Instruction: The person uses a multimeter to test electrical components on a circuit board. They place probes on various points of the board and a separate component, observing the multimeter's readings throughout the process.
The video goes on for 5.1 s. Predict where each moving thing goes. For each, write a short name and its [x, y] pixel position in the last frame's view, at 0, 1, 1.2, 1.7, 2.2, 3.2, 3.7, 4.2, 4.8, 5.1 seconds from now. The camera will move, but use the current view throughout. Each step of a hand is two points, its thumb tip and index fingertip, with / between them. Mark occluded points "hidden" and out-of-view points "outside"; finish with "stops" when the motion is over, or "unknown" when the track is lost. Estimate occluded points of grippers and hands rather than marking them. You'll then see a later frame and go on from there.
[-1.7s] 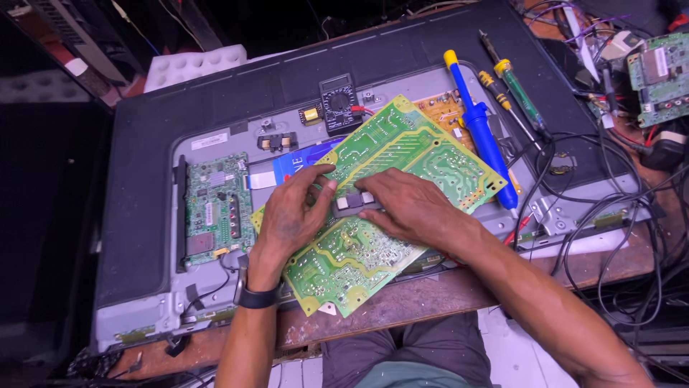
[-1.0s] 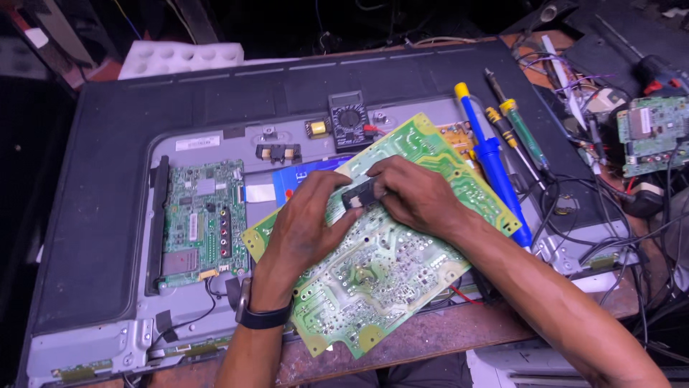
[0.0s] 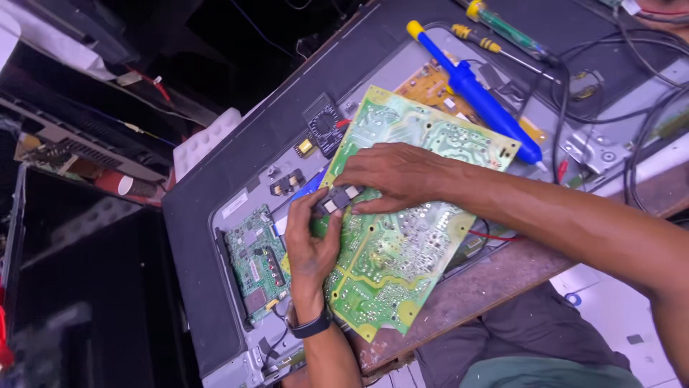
small black transformer component: [339, 199] [327, 200] [327, 201] [320, 205] [323, 201] [327, 203] [331, 205] [333, 204] [342, 215] [345, 218]
left hand: [338, 211]/[326, 188] [329, 211]/[316, 189] [330, 213]/[316, 193] [321, 209]/[316, 195] [321, 211]/[309, 191] [312, 206]/[313, 192] [322, 206]/[320, 196] [331, 213]/[325, 200] [340, 229]/[329, 205] [342, 231]/[334, 210]
right hand: [347, 211]/[338, 183] [341, 210]/[330, 189] [339, 213]/[327, 189] [336, 205]/[330, 194] [335, 213]/[323, 187] [337, 207]/[330, 195] [352, 209]/[341, 202] [354, 200]/[356, 201] [364, 219]/[364, 207] [366, 219]/[365, 206]

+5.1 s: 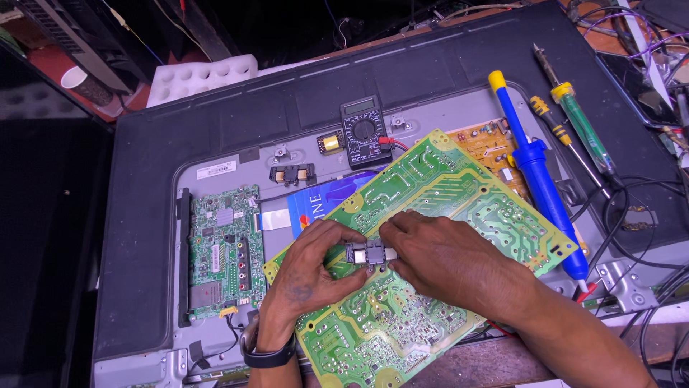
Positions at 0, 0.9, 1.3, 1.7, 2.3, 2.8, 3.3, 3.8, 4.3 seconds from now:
small black transformer component: [372, 254] [363, 247] [339, 228] [338, 230] [364, 237] stops
left hand: [366, 269]/[363, 243] [352, 259]/[364, 232] [346, 238]/[338, 215] [344, 234]/[342, 218] [345, 237]/[338, 214] [341, 245]/[342, 215] [342, 247]/[342, 219] [341, 241]/[344, 217] [333, 229]/[347, 226]
right hand: [394, 263]/[397, 247] [396, 256]/[393, 239] [391, 232]/[364, 205] [383, 224]/[360, 193] [382, 234]/[367, 211] [381, 237]/[373, 219] [381, 236]/[368, 217] [375, 230]/[365, 209] [375, 227]/[379, 227]

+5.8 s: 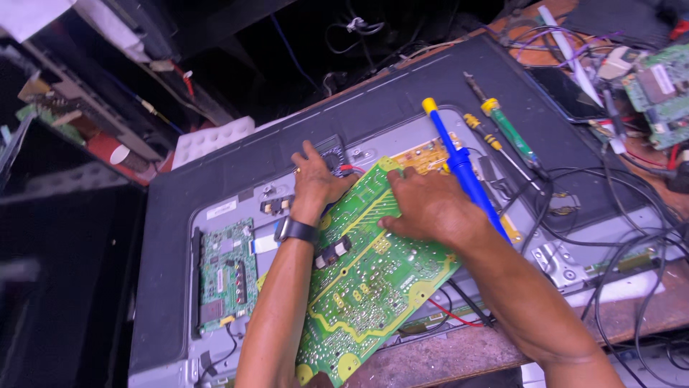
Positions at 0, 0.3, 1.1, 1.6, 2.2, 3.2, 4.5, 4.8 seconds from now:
large green circuit board: [371, 272] [367, 270] [366, 288] [370, 290] [361, 287] [348, 298] [338, 288] [345, 294]
black digital multimeter: [333, 156] [324, 153] [339, 90] [327, 145] [337, 170] [337, 170] [337, 170] [361, 184]
left hand: [358, 181]/[305, 144] [345, 173]/[298, 143] [359, 117]/[300, 97] [350, 172]/[289, 135] [468, 347]/[458, 265] [418, 329]/[454, 290] [407, 305]/[438, 260] [420, 325]/[456, 281]
right hand: [384, 223]/[394, 180] [382, 223]/[392, 177] [376, 215]/[368, 169] [408, 194]/[406, 189] [407, 183]/[402, 185] [381, 192]/[370, 200] [425, 143]/[414, 151] [424, 110]/[429, 111]

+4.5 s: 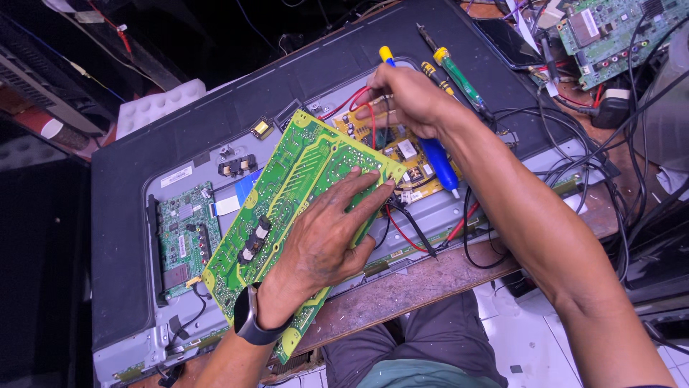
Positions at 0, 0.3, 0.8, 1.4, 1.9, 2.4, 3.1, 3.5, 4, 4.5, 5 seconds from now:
large green circuit board: [301, 232] [310, 241] [311, 246] [312, 253] [312, 253] [312, 253] [312, 253] [312, 253] [309, 245] [310, 232] [308, 237]
black digital multimeter: [295, 115] [316, 126] [316, 124] [316, 124] [316, 124] [316, 124] [321, 117] [307, 102] [310, 108] stops
red test probe: [461, 223] [461, 223] [461, 223] [413, 158] [370, 99] [255, 202] [241, 201] [262, 204] [259, 195] [273, 160] [281, 172]
black test probe: [421, 234] [421, 234] [421, 234] [421, 234] [409, 188] [256, 208] [245, 204] [265, 200] [259, 192] hidden hidden
left hand: [365, 235]/[390, 186] [380, 256]/[409, 210] [403, 230]/[386, 180] [362, 80]/[386, 79] [227, 76]/[310, 69] [260, 216]/[288, 192] [232, 206]/[245, 213] [283, 216]/[255, 220] [294, 213]/[261, 205] [304, 184]/[276, 177] [290, 184]/[278, 197]
right hand: [376, 84]/[367, 93] [373, 48]/[378, 50] [322, 50]/[323, 31] [381, 49]/[383, 20] [344, 104]/[339, 122] [221, 179]/[226, 178] [317, 127]/[335, 93] [315, 84]/[325, 75] [321, 116]/[322, 86] [336, 82]/[332, 65] [326, 156]/[320, 158]

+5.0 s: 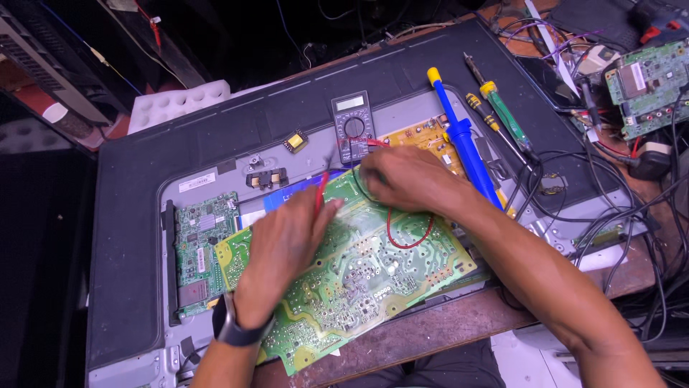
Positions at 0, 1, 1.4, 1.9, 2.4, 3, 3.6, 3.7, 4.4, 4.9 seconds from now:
red test probe: [321, 192] [359, 223] [355, 254] [291, 324] [234, 332] [243, 305] [255, 283] [254, 276] [237, 276] [258, 263]
black test probe: hidden [274, 245] [287, 232] [295, 279] [284, 270] [333, 190] [294, 234] [296, 245] [310, 227] [317, 213]
left hand: [338, 209]/[320, 220] [349, 232]/[351, 227] [355, 244]/[344, 243] [308, 255]/[243, 210] [281, 275]/[263, 205] [283, 260]/[265, 196] [297, 249]/[218, 198] [294, 251]/[223, 195] [257, 257]/[271, 236] [288, 262]/[281, 235]
right hand: [375, 181]/[367, 182] [355, 134]/[351, 127] [331, 152]/[329, 136] [310, 272]/[271, 199] [295, 283]/[296, 275] [319, 219]/[325, 207] [298, 266]/[277, 245] [297, 276]/[299, 264] [306, 266]/[300, 237] [315, 269]/[321, 238]

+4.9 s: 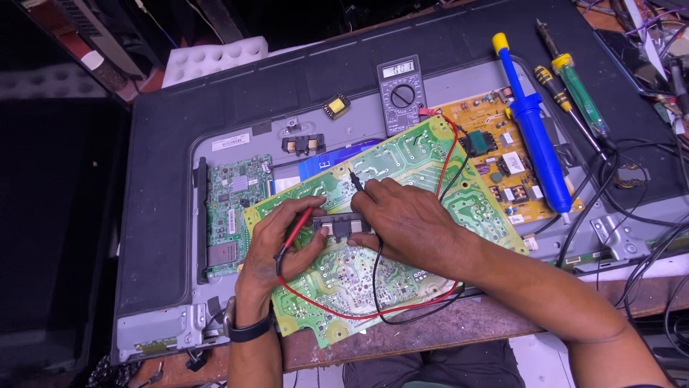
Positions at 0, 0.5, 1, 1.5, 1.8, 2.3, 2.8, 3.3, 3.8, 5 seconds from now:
small black transformer component: [340, 226] [340, 219] [340, 215] stops
red test probe: [298, 227] [294, 223] [295, 222] [295, 216] [296, 217] [292, 234] [304, 250] [307, 247] stops
black test probe: [357, 183] [360, 180] [364, 177] [365, 175] [365, 174] [365, 214] [376, 235] stops
left hand: [329, 230]/[324, 200] [323, 222]/[315, 193] [309, 212]/[316, 191] [307, 213]/[311, 181] [305, 213]/[310, 183] [307, 218]/[316, 208] [328, 235]/[330, 230] [328, 234]/[335, 230] [327, 233]/[334, 229] [326, 234]/[325, 230]
right hand: [354, 241]/[363, 209] [361, 226]/[367, 205] [362, 220]/[367, 200] [362, 222]/[368, 199] [364, 223]/[367, 198] [374, 217]/[350, 191] [367, 236]/[363, 233] [369, 238]/[360, 230] [370, 240]/[359, 231] [372, 237]/[367, 238]

